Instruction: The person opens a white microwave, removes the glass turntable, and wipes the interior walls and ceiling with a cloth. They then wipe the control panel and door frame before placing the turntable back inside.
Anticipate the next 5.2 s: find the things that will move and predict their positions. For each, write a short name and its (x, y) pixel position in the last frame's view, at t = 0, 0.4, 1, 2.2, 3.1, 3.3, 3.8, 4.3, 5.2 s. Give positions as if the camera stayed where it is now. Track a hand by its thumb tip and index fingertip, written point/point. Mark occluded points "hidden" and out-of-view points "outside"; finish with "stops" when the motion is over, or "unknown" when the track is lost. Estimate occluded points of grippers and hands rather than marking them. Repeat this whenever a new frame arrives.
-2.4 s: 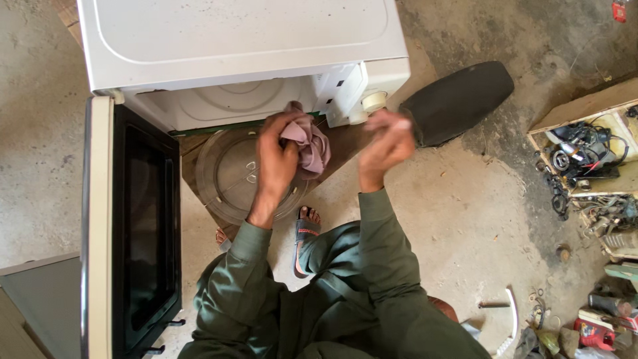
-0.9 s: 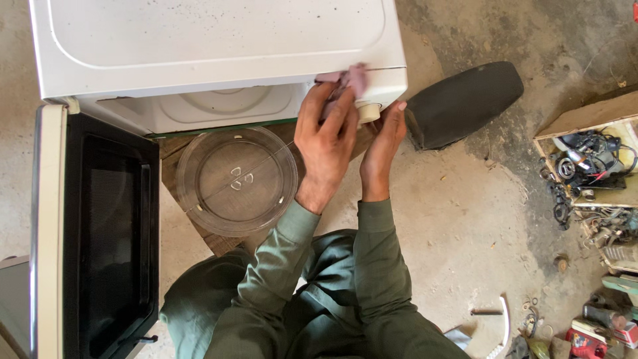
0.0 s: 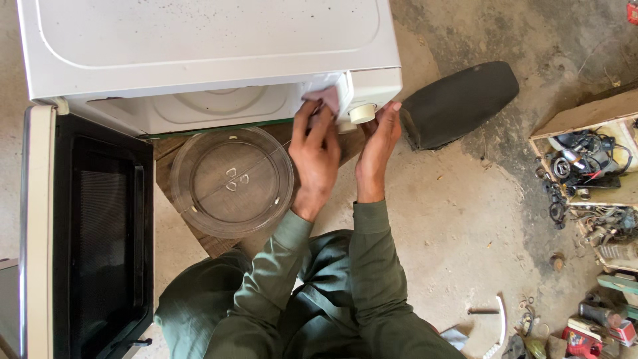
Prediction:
pink cleaning cloth: (325, 98) (311, 114) (342, 179) (338, 106) (329, 112) (327, 113) (321, 138) (325, 155) (331, 94)
left hand: (329, 123)/(329, 106) (321, 134)/(316, 113) (330, 179)/(338, 159) (335, 129)/(325, 99) (330, 133)/(320, 105) (333, 131)/(321, 106) (317, 140)/(311, 134) (319, 144)/(326, 138) (357, 103)/(354, 81)
right hand: (400, 107)/(380, 91) (400, 107)/(381, 92) (402, 108)/(384, 96) (397, 108)/(380, 93) (397, 108)/(378, 95) (398, 108)/(381, 94) (398, 107)/(382, 96) (399, 106)/(381, 93) (397, 102)/(370, 103)

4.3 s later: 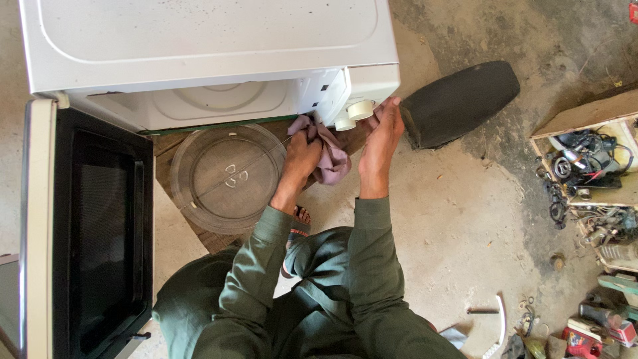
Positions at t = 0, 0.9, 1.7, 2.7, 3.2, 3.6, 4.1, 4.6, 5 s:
pink cleaning cloth: (325, 152) (329, 89) (355, 77) (358, 88) (425, 172) (361, 84) (344, 110) (342, 128) (364, 121)
left hand: (318, 141)/(326, 135) (356, 98)/(353, 76) (400, 77)/(411, 66) (420, 101)/(429, 86) (401, 179)/(426, 169) (360, 124)/(369, 89) (342, 132)/(333, 119) (350, 141)/(345, 133) (372, 135)/(370, 127)
right hand: (398, 103)/(381, 90) (396, 99)/(369, 99) (376, 105)/(365, 103) (393, 101)/(380, 94) (394, 112)/(378, 96) (379, 100)/(371, 84) (386, 97)/(368, 97) (391, 96)/(368, 96) (414, 104)/(375, 102)

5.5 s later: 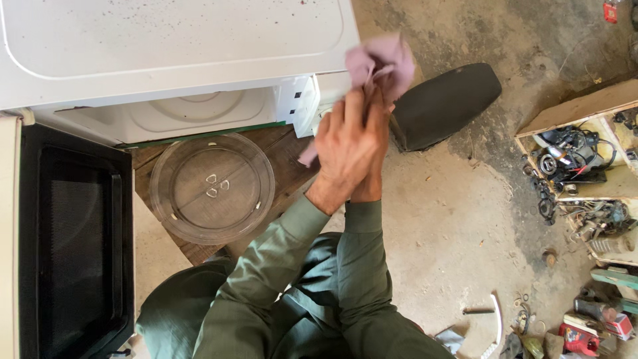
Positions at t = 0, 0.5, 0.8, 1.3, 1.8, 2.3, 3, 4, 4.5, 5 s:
pink cleaning cloth: (377, 70) (315, 151) (305, 149) (297, 155) (309, 149) (297, 107) (283, 139) (258, 197) (212, 170) (251, 132)
left hand: (383, 106)/(369, 92) (366, 130)/(371, 110) (345, 143)/(345, 132) (328, 160)/(331, 145) (297, 145)/(296, 140) (314, 134)/(294, 100) (302, 143)/(295, 124) (258, 157)/(269, 155) (179, 128)/(209, 133) (204, 145)/(209, 138)
right hand: (364, 109)/(376, 86) (377, 108)/(364, 92) (381, 103)/(355, 96) (361, 106)/(344, 106) (354, 110)/(343, 108) (351, 109)/(339, 116) (353, 110)/(344, 113) (364, 110)/(357, 107) (226, 156)/(225, 134) (269, 130)/(264, 115)

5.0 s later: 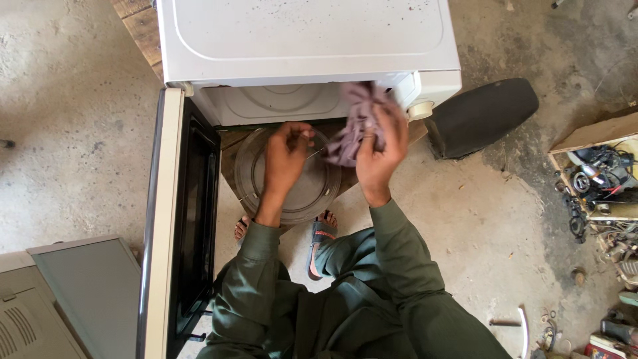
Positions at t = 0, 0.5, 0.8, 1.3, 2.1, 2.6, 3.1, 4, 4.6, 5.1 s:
pink cleaning cloth: (357, 122) (367, 100) (327, 99) (240, 102) (343, 106) (248, 105) (278, 120) (277, 116) (294, 101) (247, 103)
left hand: (305, 133)/(308, 128) (271, 107)/(290, 93) (224, 109)/(247, 78) (212, 113)/(234, 83) (215, 110)/(240, 82) (214, 110)/(240, 82) (240, 96)/(253, 80) (240, 86)/(249, 76) (236, 103)/(252, 78) (230, 103)/(246, 82)
right hand: (371, 121)/(374, 107) (370, 97)/(378, 80) (335, 98)/(337, 81) (226, 93)/(228, 80) (352, 91)/(360, 83) (234, 91)/(245, 89) (274, 130)/(273, 115) (283, 125)/(276, 104) (300, 105)/(304, 89) (242, 96)/(244, 91)

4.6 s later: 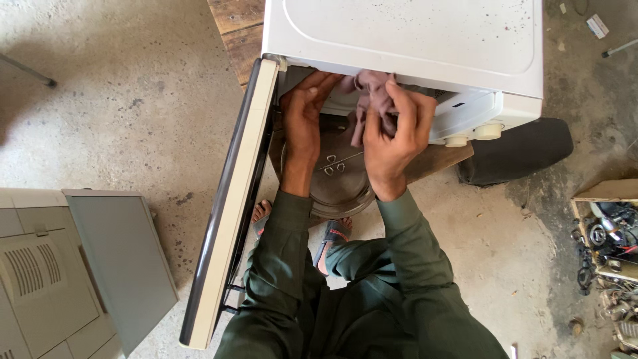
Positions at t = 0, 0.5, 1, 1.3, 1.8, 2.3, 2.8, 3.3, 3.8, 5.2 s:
pink cleaning cloth: (373, 99) (330, 92) (427, 113) (371, 95) (304, 76) (401, 96) (446, 117) (409, 133) (401, 142) (453, 120)
left hand: (310, 90)/(330, 69) (302, 89)/(321, 72) (307, 86)/(326, 67) (303, 88)/(323, 66) (291, 93)/(309, 83) (300, 89)/(320, 64) (302, 87)/(322, 59) (310, 92)/(326, 68) (406, 153)/(400, 119) (458, 138)/(453, 116)
right hand: (376, 105)/(389, 90) (327, 84)/(333, 79) (442, 101)/(449, 93) (380, 82)/(385, 81) (291, 73)/(290, 59) (409, 96)/(409, 81) (468, 105)/(476, 92) (429, 115)/(432, 113) (424, 120)/(420, 119) (512, 132)/(496, 131)

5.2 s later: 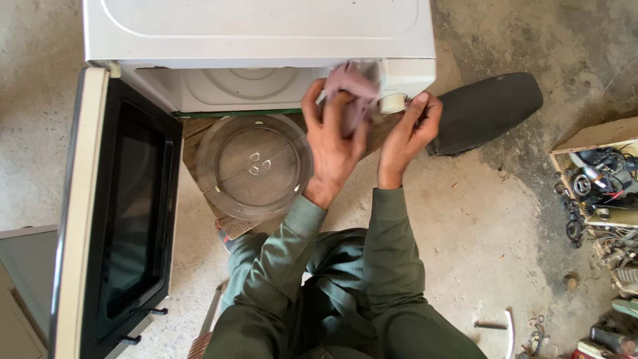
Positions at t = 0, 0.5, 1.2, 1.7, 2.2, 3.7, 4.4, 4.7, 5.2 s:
pink cleaning cloth: (351, 95) (349, 94) (348, 99) (352, 87) (338, 104) (342, 126) (354, 138) (355, 138) (366, 113)
left hand: (364, 114)/(348, 91) (346, 116)/(353, 91) (349, 119)/(352, 97) (352, 110)/(355, 87) (351, 120)/(342, 99) (349, 126)/(348, 126) (339, 117)/(349, 113) (349, 113)/(352, 106) (366, 113)/(362, 89)

